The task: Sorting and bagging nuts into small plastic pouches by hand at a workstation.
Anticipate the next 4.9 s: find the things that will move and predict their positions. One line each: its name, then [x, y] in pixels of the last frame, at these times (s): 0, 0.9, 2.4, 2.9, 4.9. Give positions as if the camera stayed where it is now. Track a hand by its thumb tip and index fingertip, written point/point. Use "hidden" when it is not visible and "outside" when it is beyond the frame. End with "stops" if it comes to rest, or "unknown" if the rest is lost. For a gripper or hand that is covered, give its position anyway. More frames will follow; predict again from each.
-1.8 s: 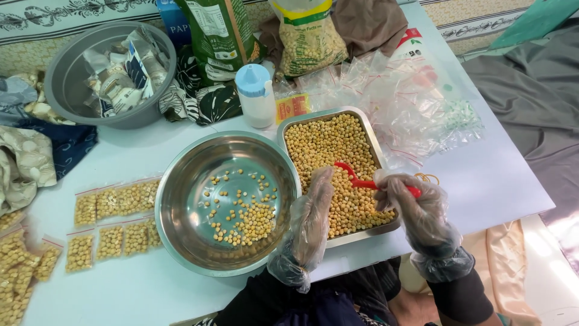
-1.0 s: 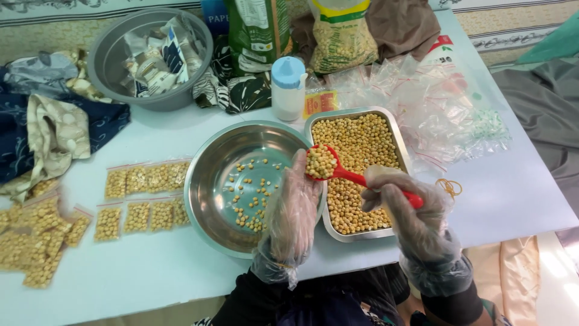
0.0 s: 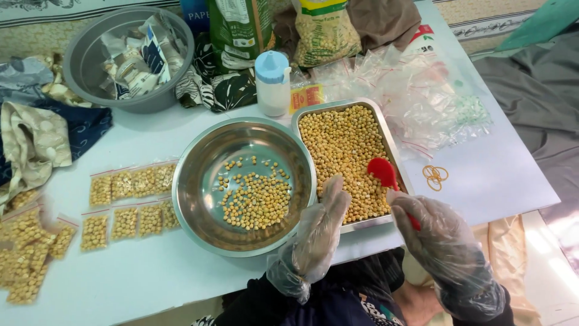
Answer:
red plastic spoon: [394, 187] [400, 178] [373, 157] [384, 182] [384, 200]
left hand: [338, 217]/[345, 194] [338, 172]/[336, 166] [324, 192]/[328, 173] [313, 184]/[331, 169] [323, 199]/[340, 178]
right hand: [398, 210]/[392, 196] [435, 174]/[420, 181] [383, 181]/[376, 171] [417, 173]/[396, 176] [423, 193]/[398, 199]

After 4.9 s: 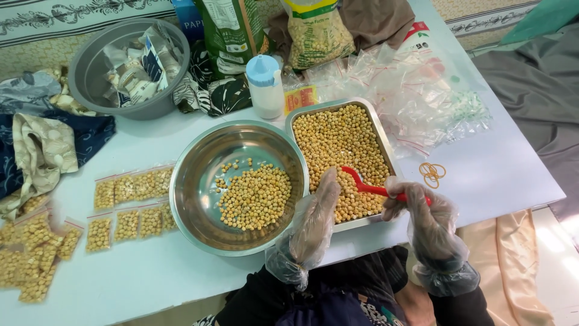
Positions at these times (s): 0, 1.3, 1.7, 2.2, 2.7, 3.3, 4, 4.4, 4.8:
red plastic spoon: [375, 190] [321, 172] [283, 207] stops
white shaker bottle with blue cap: [265, 86] [265, 86] [265, 86] [264, 90] [259, 105] [289, 142] [239, 157] [273, 128] [243, 159]
left hand: [318, 192]/[333, 171] [220, 197]/[235, 175] [218, 195]/[238, 174] [197, 200]/[222, 180] [189, 159]/[219, 149] [252, 128]/[271, 120] [186, 146]/[226, 132] [226, 102]/[267, 124] [193, 135]/[236, 135]
right hand: [412, 182]/[389, 189] [357, 210]/[350, 188] [339, 176]/[331, 147] [237, 114]/[260, 76] [250, 127]/[243, 77] [305, 139]/[277, 129] [247, 128]/[209, 155] [266, 80]/[252, 98] [252, 122]/[226, 133]

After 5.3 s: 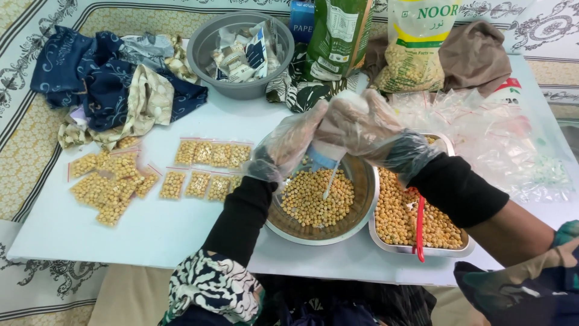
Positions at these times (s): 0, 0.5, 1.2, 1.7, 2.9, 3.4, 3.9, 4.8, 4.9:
white shaker bottle with blue cap: [337, 131] [364, 124] [356, 105] stops
left hand: [329, 97]/[347, 123] [312, 119]/[328, 124] [321, 168]/[309, 151] [320, 204]/[306, 167] [320, 209]/[312, 191] [288, 191]/[286, 179] [301, 197]/[299, 161] [281, 175]/[291, 174] [282, 175]/[293, 173]
right hand: [358, 96]/[342, 108] [368, 138]/[354, 110] [340, 125]/[355, 91] [374, 132]/[377, 115] [320, 198]/[319, 179] [301, 203]/[303, 201] [310, 204]/[296, 163] [280, 198]/[286, 162] [288, 218]/[280, 191]

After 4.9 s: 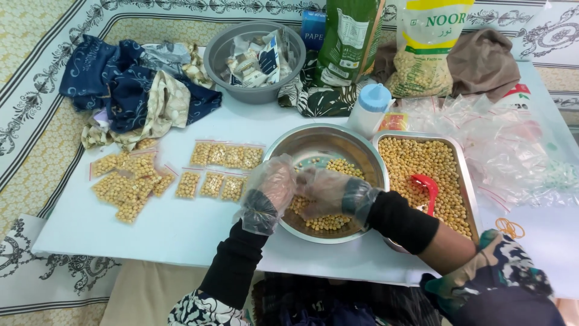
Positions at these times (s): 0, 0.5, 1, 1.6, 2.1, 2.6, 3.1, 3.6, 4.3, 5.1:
left hand: [296, 176]/[306, 174] [342, 196]/[334, 186] [334, 229]/[315, 191] [318, 220]/[313, 203] [322, 208]/[308, 175] [322, 225]/[308, 205] [305, 197]/[287, 170] [278, 172]/[286, 166] [315, 181]/[316, 177] [343, 186]/[344, 166]
right hand: [301, 218]/[293, 192] [346, 217]/[326, 178] [348, 219]/[320, 172] [334, 223]/[316, 201] [321, 212]/[312, 159] [347, 220]/[331, 183] [313, 177]/[311, 153] [336, 205]/[332, 196] [332, 173]/[330, 180] [359, 175]/[349, 176]

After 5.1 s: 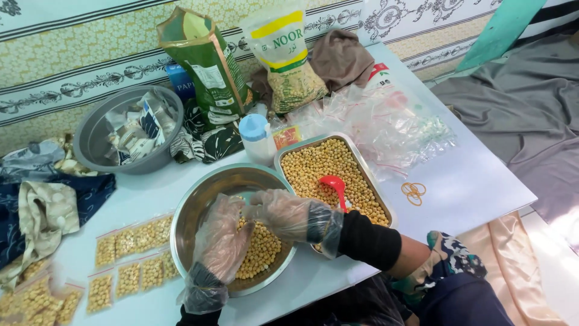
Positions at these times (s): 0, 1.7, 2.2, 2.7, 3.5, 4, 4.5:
small clear zip pouch: hidden [341, 188] [259, 217] [248, 233] [248, 237] [244, 247] [241, 250]
left hand: [245, 222]/[241, 201] [329, 190]/[339, 204] [250, 220]/[249, 214] [244, 238]/[238, 239] [248, 241]/[241, 244] [256, 239]/[243, 237] [259, 249]/[241, 228]
right hand: [244, 210]/[246, 211] [346, 200]/[350, 195] [281, 223]/[276, 217] [258, 234]/[252, 227] [257, 228]/[253, 225] [250, 249]/[249, 241] [251, 250]/[250, 243]

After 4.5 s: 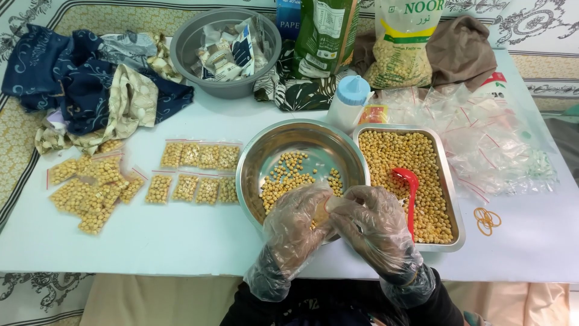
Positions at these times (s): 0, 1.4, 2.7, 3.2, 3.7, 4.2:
small clear zip pouch: [322, 210] [279, 193] [301, 201] stops
left hand: [338, 216]/[326, 189] [301, 201]/[284, 171] [316, 206]/[304, 180] [316, 208]/[305, 182] stops
right hand: [335, 214]/[336, 207] [290, 217]/[284, 186] [313, 221]/[314, 194] [320, 197]/[319, 187] [319, 198]/[319, 189] [325, 199]/[321, 197]

